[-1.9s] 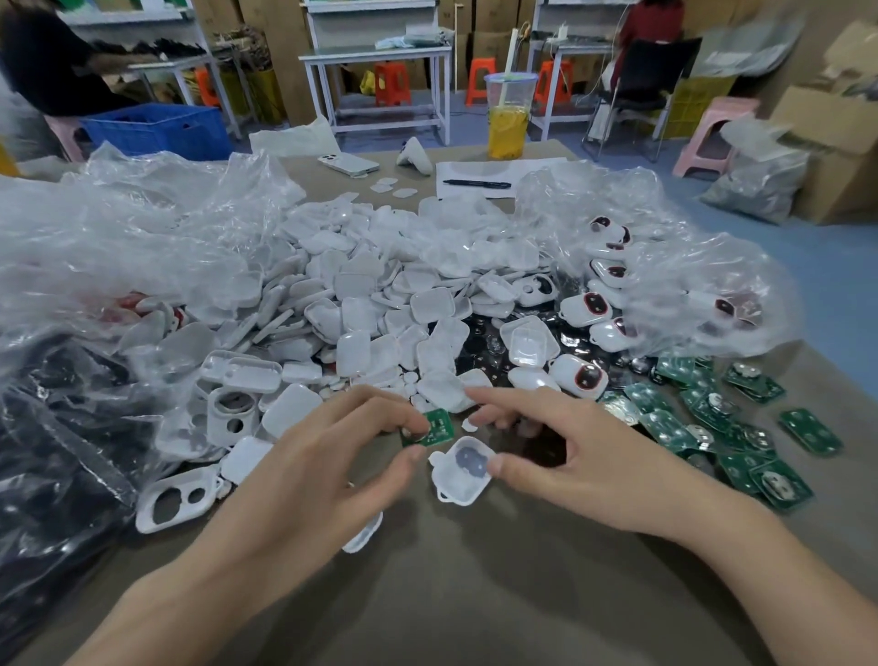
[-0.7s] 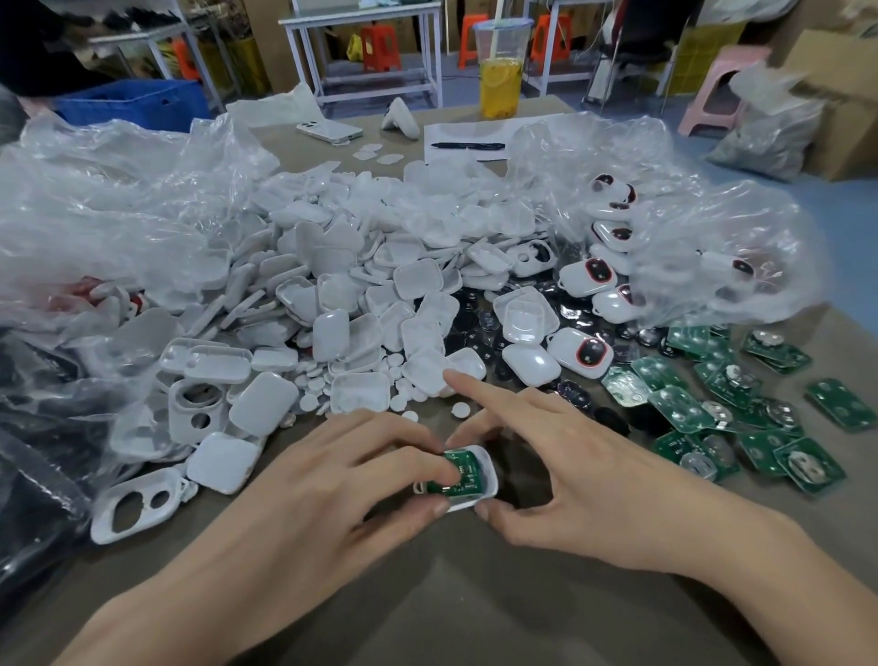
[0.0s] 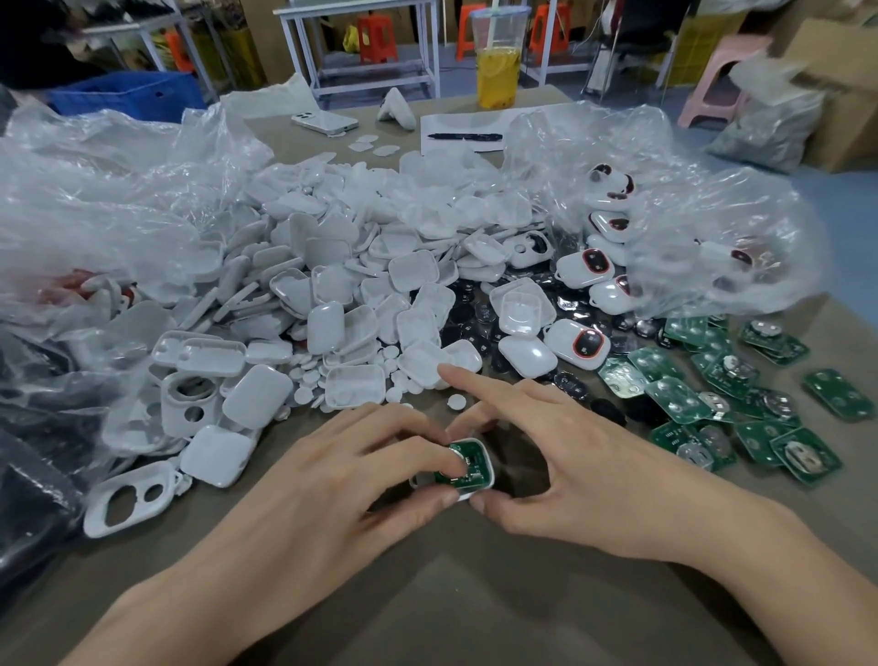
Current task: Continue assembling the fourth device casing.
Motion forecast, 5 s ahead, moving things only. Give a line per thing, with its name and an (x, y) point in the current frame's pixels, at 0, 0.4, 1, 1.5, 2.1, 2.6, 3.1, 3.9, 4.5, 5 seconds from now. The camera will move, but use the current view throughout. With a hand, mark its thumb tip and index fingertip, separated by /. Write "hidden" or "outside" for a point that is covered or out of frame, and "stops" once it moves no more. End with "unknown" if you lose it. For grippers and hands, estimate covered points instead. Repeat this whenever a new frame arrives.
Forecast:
white back cover: hidden hidden hidden hidden hidden (317, 512) (336, 459) (414, 352) (443, 374) (426, 360)
left hand: (455, 499)/(463, 477) (453, 493)/(461, 472) (441, 469)/(452, 447) (411, 478)/(442, 472) (422, 498)/(451, 485) (344, 479)/(376, 464) (348, 474)/(364, 460) (414, 359)/(415, 328) (439, 404)/(437, 381) (430, 391)/(411, 362)
right hand: (473, 499)/(437, 364) (468, 500)/(435, 367) (468, 509)/(431, 375) (473, 508)/(460, 483) (474, 503)/(462, 484) (474, 503)/(454, 466) (468, 423)/(452, 369) (435, 337)/(425, 329) (444, 336)/(418, 329) (460, 333)/(417, 318)

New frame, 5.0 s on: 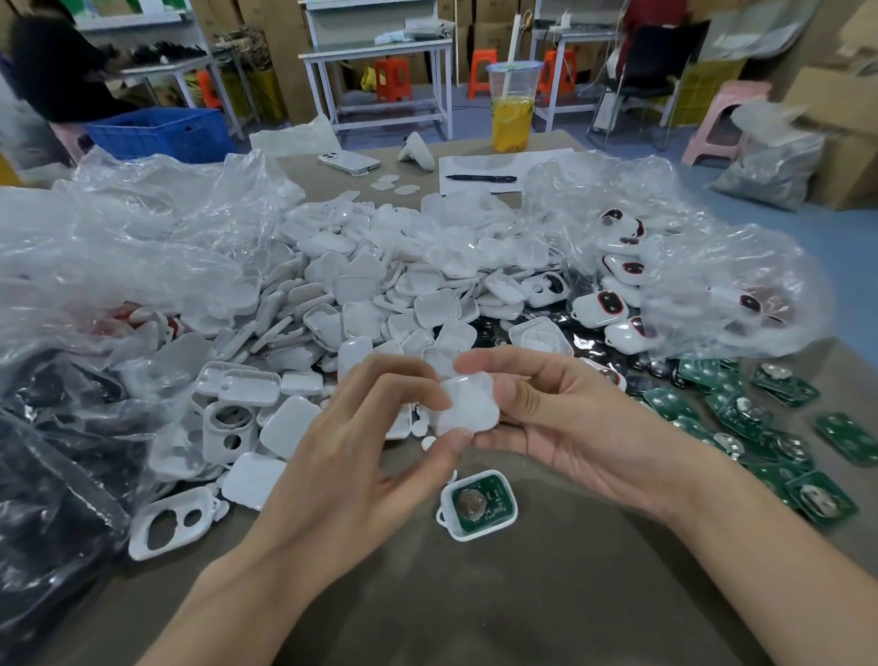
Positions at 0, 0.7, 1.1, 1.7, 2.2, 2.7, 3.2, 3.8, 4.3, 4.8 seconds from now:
white back cover: (465, 404) (471, 394) (471, 392) (427, 461) (425, 449) (437, 457) stops
left hand: (464, 431)/(445, 402) (473, 425)/(467, 374) (451, 414)/(473, 370) (426, 489)/(444, 456) (428, 477)/(442, 445) (436, 488)/(447, 456) (435, 487)/(445, 453) (431, 480)/(442, 450) (429, 478)/(441, 447) (433, 487)/(444, 455)
right hand: (493, 378)/(453, 361) (497, 375)/(464, 352) (501, 362)/(472, 356) (504, 542)/(478, 449) (496, 538)/(484, 500) (495, 539)/(487, 502) (495, 534)/(471, 483) (497, 538)/(470, 445) (501, 540)/(479, 482) (498, 535)/(474, 489)

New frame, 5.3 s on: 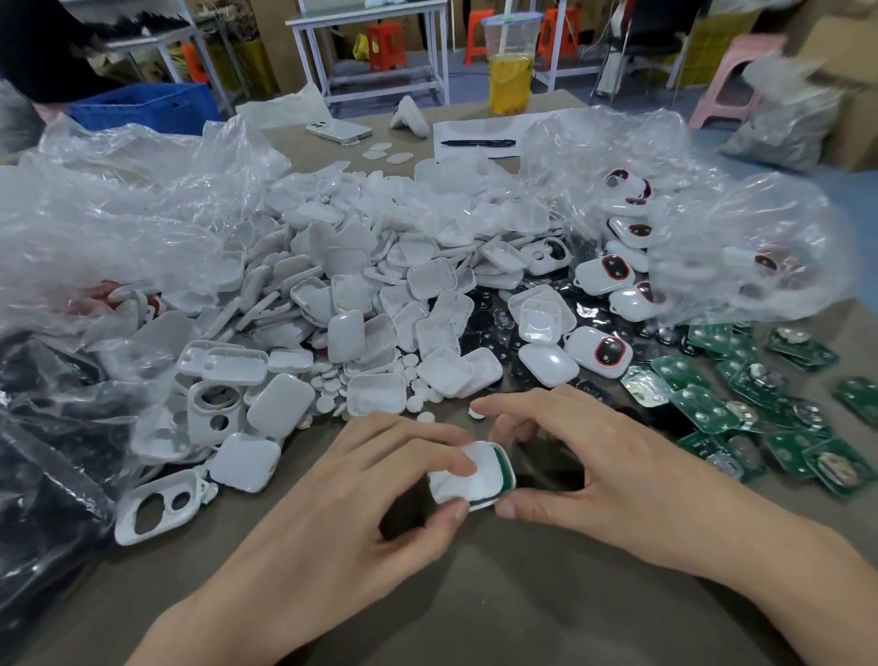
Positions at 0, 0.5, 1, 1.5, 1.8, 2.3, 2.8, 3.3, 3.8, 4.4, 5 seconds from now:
white front casing with red-rimmed black face: (483, 483) (482, 482) (485, 483) (476, 484) (478, 480) (469, 406) (450, 327) (456, 312) (463, 311) (454, 330) (460, 335)
white back cover: (466, 474) (476, 473) (481, 475) (473, 475) (474, 471) (469, 399) (450, 321) hidden hidden hidden hidden
left hand: (463, 509)/(471, 476) (472, 507)/(482, 491) (480, 505)/(492, 499) (487, 491)/(504, 484) (480, 482)/(491, 483) (473, 422)/(457, 389) (445, 320)/(430, 332) (447, 331)/(463, 319) (438, 304)/(460, 297) (440, 320)/(461, 325) (464, 342)/(478, 324)
right hand: (496, 518)/(468, 408) (488, 510)/(465, 439) (501, 488)/(469, 448) (489, 485)/(486, 460) (492, 480)/(488, 454) (484, 420)/(476, 373) (455, 335)/(466, 313) (472, 311)/(452, 285) (469, 325)/(465, 279) (466, 320)/(448, 290) (463, 320)/(449, 298)

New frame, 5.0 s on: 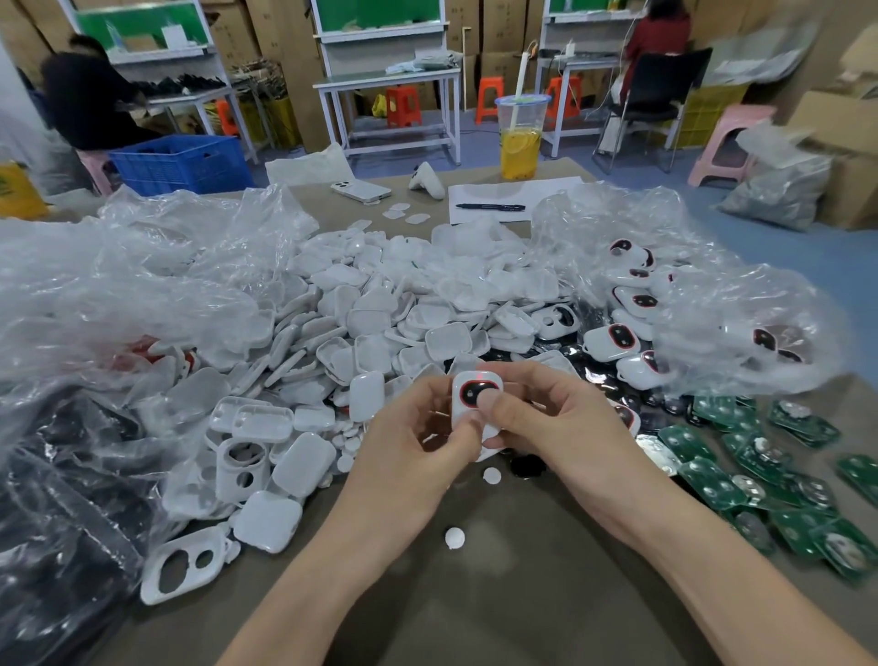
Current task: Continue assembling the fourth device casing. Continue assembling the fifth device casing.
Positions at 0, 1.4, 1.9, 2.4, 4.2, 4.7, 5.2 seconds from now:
left hand: (480, 410)/(494, 395) (396, 360)/(412, 345) (358, 353)/(382, 336) (321, 364)/(324, 336) unknown
right hand: (481, 391)/(467, 369) (389, 552)/(380, 544) unknown

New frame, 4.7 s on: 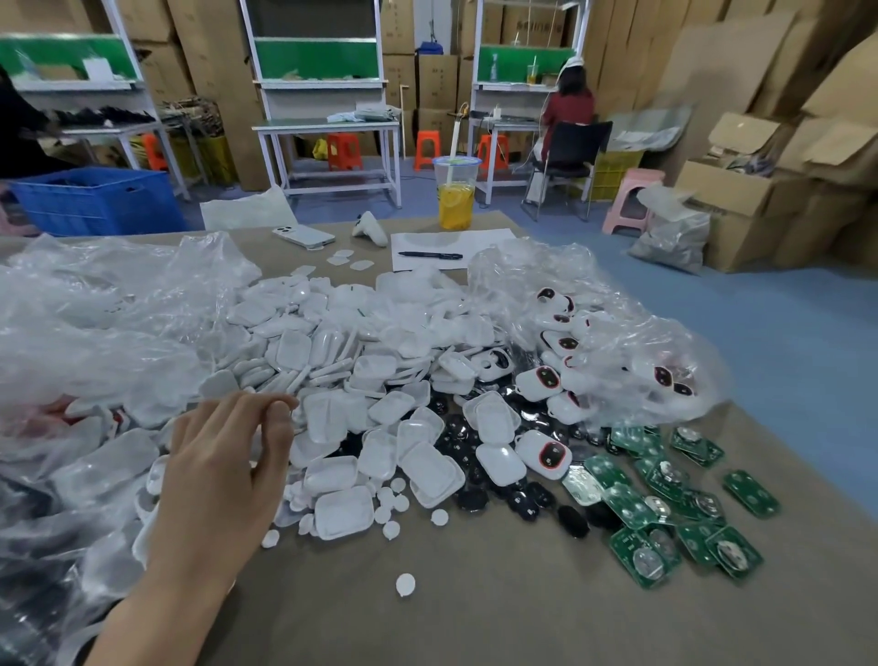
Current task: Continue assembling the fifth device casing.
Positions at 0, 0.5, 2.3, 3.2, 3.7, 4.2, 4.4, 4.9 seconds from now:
white casing frame with holes: hidden hidden hidden (457, 342) (475, 345) (438, 307) (420, 338) (428, 345)

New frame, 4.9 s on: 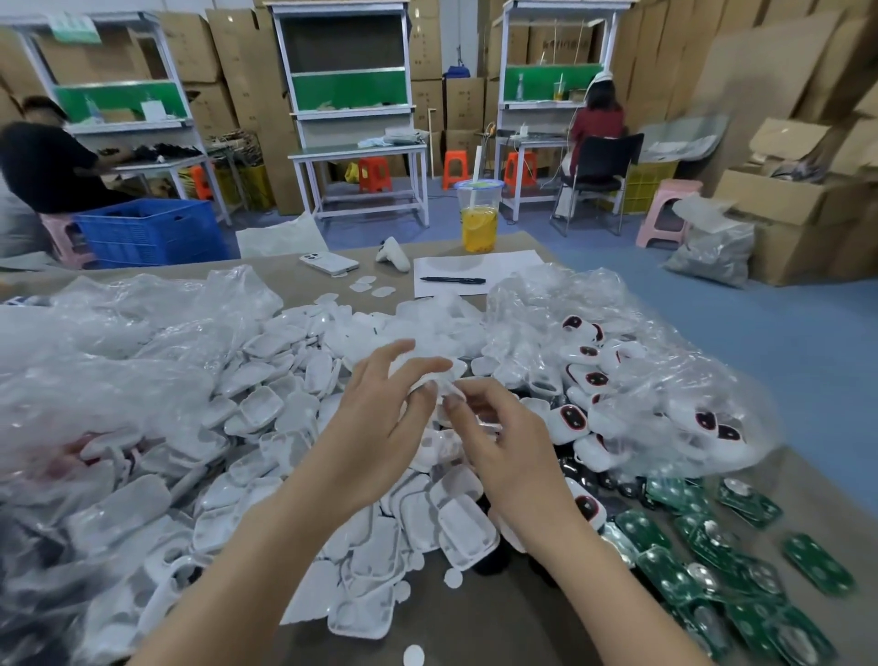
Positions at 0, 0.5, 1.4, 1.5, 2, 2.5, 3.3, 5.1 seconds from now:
white casing frame with holes: (442, 389) (486, 407) (411, 400) (385, 400) (372, 408) (365, 411) (384, 405) (399, 410)
clear plastic bag with red parts: (117, 368) (117, 368) (51, 374) (40, 384) (15, 370) outside outside outside
left hand: (428, 380)/(455, 363) (406, 488)/(413, 459) (58, 443)/(89, 421) (62, 448)/(93, 425) (30, 370)/outside (139, 406)/(151, 402) (4, 412)/(16, 431) unknown
right hand: (446, 397)/(438, 395) (480, 395)/(484, 360) (405, 370)/(376, 376) (384, 367)/(354, 375) (369, 381)/(336, 384) (365, 381)/(331, 379) (388, 378)/(353, 377) (405, 380)/(366, 381)

